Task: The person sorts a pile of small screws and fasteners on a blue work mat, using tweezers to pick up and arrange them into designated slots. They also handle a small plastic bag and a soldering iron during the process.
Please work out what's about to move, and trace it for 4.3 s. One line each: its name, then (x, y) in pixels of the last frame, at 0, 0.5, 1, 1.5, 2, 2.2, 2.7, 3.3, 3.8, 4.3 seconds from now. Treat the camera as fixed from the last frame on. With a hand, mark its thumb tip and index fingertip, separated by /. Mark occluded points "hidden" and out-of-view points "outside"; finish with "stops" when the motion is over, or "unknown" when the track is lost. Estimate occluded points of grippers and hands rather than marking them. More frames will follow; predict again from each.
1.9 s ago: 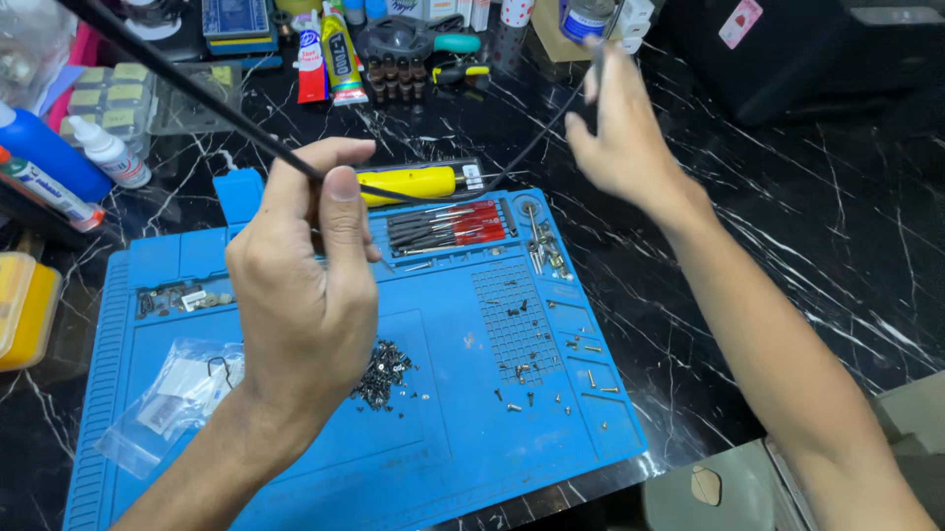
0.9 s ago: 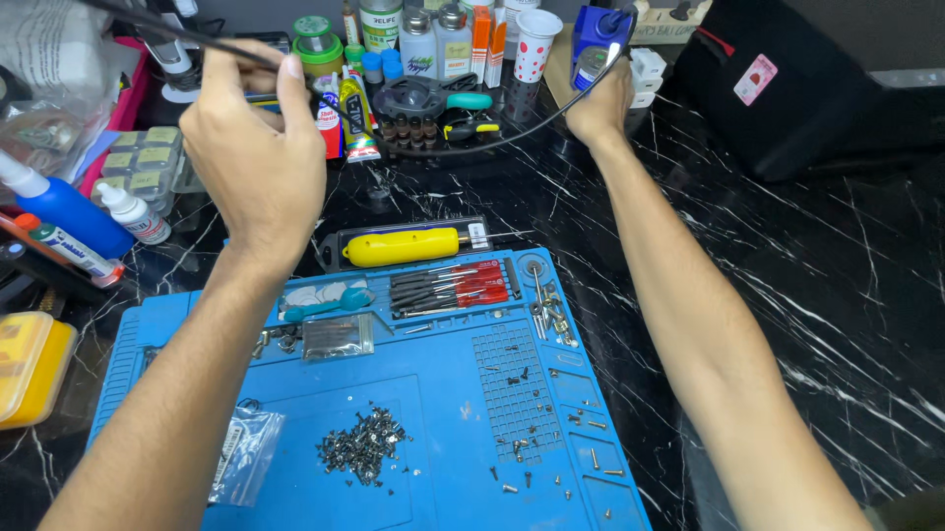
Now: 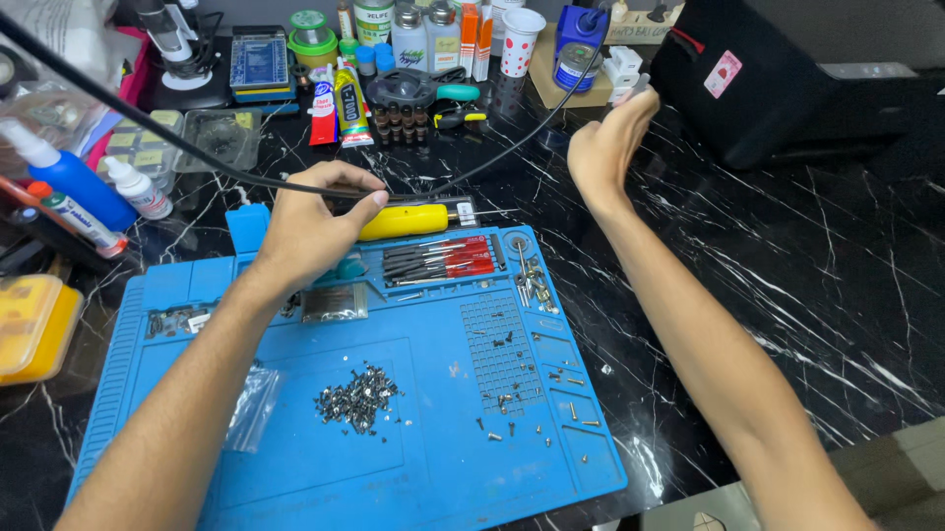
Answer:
curved metal tweezers: (638, 89) (556, 218) (467, 275) (474, 282) (530, 292) (541, 302) (523, 341) (525, 332) (522, 339) (515, 321)
black soldering iron cord: (362, 195) (309, 198) (367, 215) stops
small black screw: hidden hidden hidden hidden hidden hidden hidden (486, 383) (483, 383) (464, 383)
left hand: (383, 194)/(382, 191) (322, 258)/(330, 192) (266, 314)/(272, 262) (280, 317)/(289, 273) (366, 361)/(380, 329) (388, 382)/(401, 350) (408, 415)/(425, 384) (409, 417)/(426, 388) (409, 417)/(424, 388) (422, 409)/(428, 378)
right hand: (607, 139)/(617, 107) (535, 242)/(536, 226) (444, 302)/(445, 284) (449, 298)/(444, 279) (516, 314)/(511, 298) (525, 322)/(522, 310) (507, 371)/(503, 362) (506, 353)/(503, 345) (502, 363)/(498, 354) (491, 333)/(490, 329)

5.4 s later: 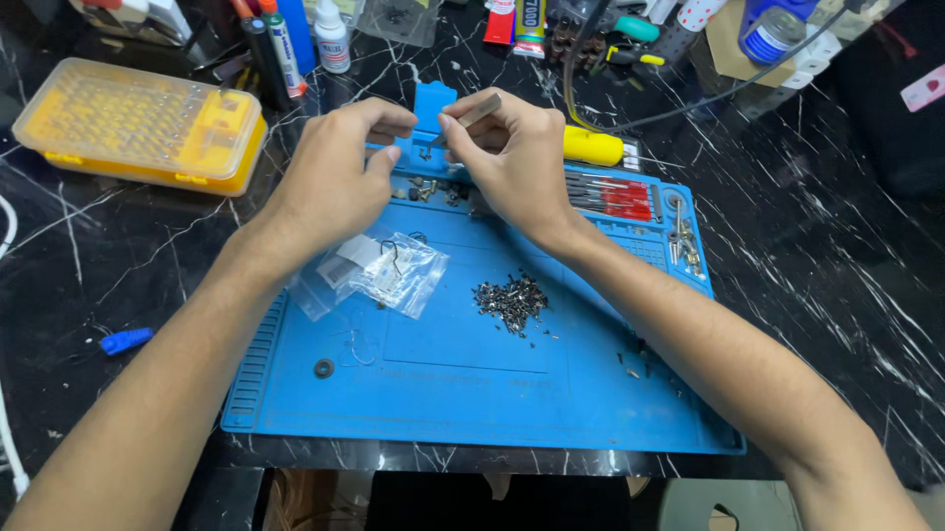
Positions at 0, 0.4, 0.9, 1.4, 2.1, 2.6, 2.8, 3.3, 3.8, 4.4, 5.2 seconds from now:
curved metal tweezers: (472, 117) (486, 122) (559, 233) (557, 258) hidden hidden hidden hidden (582, 248) stops
blue soldering iron with stand: (774, 30) (774, 30) (774, 30) (774, 30) (774, 30) (793, 10) (785, 7) (798, 4) outside (896, 168) (125, 457)
black soldering iron cord: (608, 127) (608, 127) (608, 127) (608, 127) (608, 127) (608, 127) (608, 127) (608, 127) (844, 125) (682, 153) outside
left hand: (396, 147)/(416, 121) (407, 148)/(429, 123) (471, 192)/(493, 167) (503, 234)/(519, 215) (742, 223)/(757, 178) (745, 41)/(749, 14) (715, 57)/(734, 21) (731, 56)/(740, 48) (776, 171)/(791, 142) (734, 110)/(651, 111) outside
right hand: (439, 119)/(443, 120) (453, 128)/(455, 123) (572, 247)/(569, 237) (568, 253)/(582, 236) (769, 176)/(800, 143) (763, 23)/(809, 6) (744, 17)/outside (754, 14)/outside outside (842, 230)/(936, 85) outside/(89, 383)

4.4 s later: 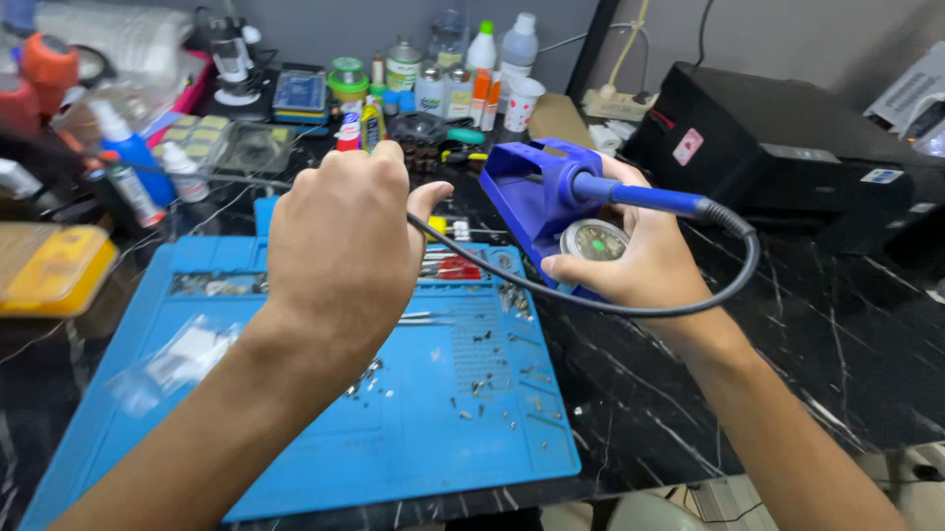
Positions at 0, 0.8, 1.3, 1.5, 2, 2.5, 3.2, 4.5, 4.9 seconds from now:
blue soldering iron with stand: (558, 209) outside outside hidden hidden hidden hidden hidden hidden
black soldering iron cord: (418, 224) outside outside outside outside hidden hidden hidden hidden
left hand: (445, 188)/(385, 197) outside unknown
right hand: (546, 262)/(575, 150) outside outside outside outside (475, 236)/(471, 220) (640, 162)/(618, 146) (590, 132)/(602, 120) (591, 128)/(610, 114)

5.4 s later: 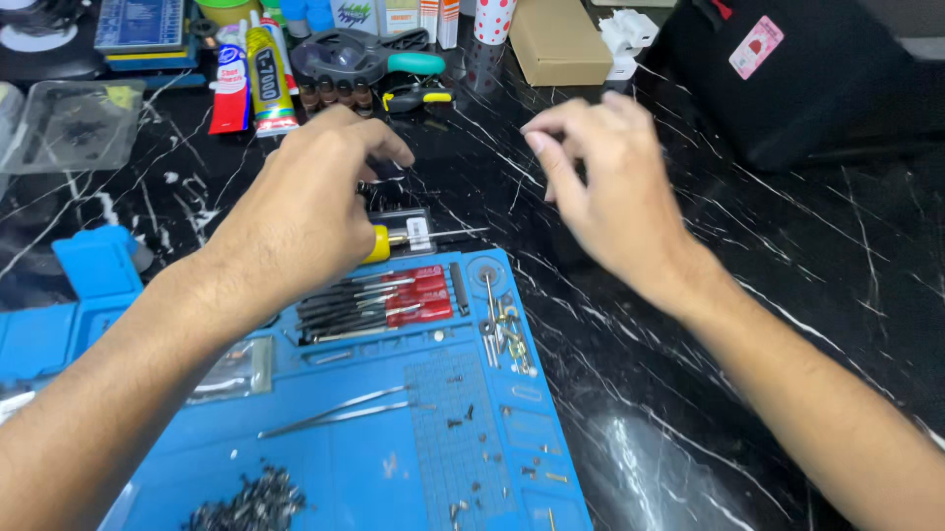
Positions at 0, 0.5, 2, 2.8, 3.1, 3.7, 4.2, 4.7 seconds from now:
curved metal tweezers: (343, 412) (343, 412) (568, 465) (574, 456) (561, 445) (536, 418) (550, 406) (544, 409)
left hand: (336, 217)/(405, 166) (136, 390)/(189, 309) outside outside outside outside outside outside
right hand: (532, 141)/(526, 137) (397, 367)/(347, 315) (555, 491)/(553, 466) (549, 472)/(555, 459) (529, 460)/(534, 449) (511, 432)/(515, 416) (526, 415)/(530, 403) (520, 423)/(526, 408)

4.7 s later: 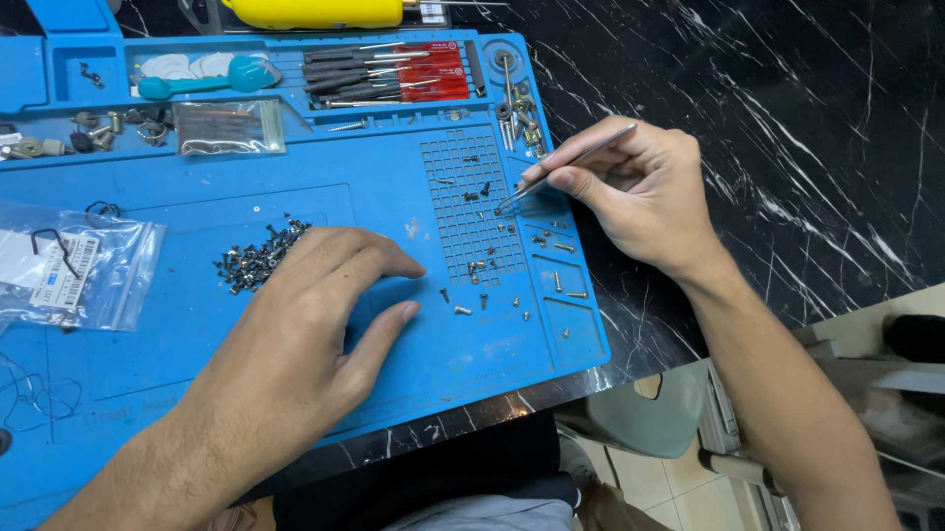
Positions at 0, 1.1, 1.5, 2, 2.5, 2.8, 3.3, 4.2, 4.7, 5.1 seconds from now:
curved metal tweezers: (565, 168) (586, 138) (574, 148) (553, 98) (543, 115) (543, 124) (543, 143) (538, 120) (550, 106) (556, 107)
short wide-headed screw: (498, 211) (520, 189) stops
right hand: (543, 179)/(549, 165) (596, 127)/(585, 119) (560, 152)/(559, 139) (525, 105)/(534, 89) (519, 120)/(525, 103) (515, 135)/(523, 116) (518, 157)/(522, 138) (513, 126)/(519, 110) (535, 103)/(537, 92) (540, 105)/(541, 96)

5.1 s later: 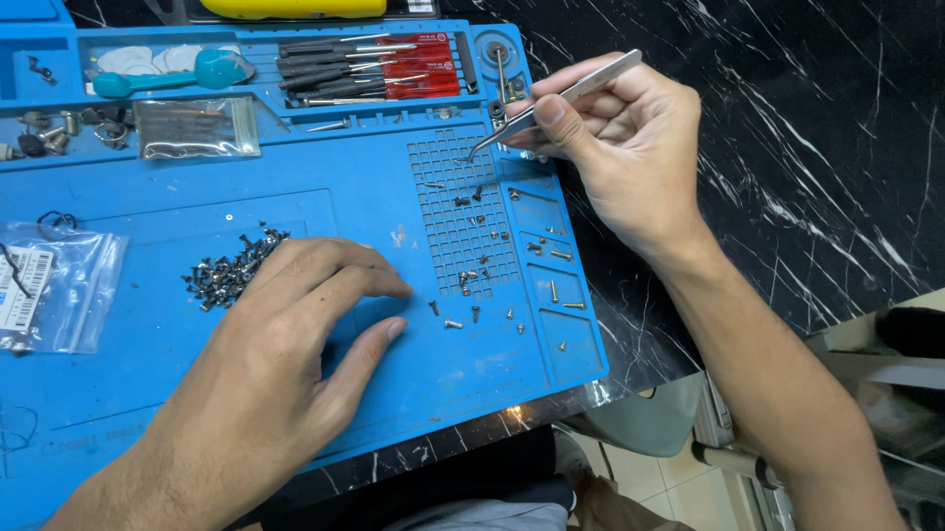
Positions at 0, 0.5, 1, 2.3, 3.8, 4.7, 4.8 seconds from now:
curved metal tweezers: (554, 105) (545, 116) (537, 115) (533, 118) (548, 88) (19, 70) (74, 139)
thin dark screw: (465, 159) (473, 166) (468, 164) (459, 173) (461, 158) (76, 260) (76, 260)
left hand: (402, 323)/(408, 296) (404, 323)/(410, 295) (402, 323)/(408, 296) (402, 323)/(408, 298) (379, 305)/(386, 288) outside (13, 149)/outside
right hand: (536, 103)/(537, 92) (514, 116)/(522, 103) (507, 114)/(512, 104) (504, 123)/(509, 103) (529, 77)/(528, 68) outside (50, 171)/(45, 143)

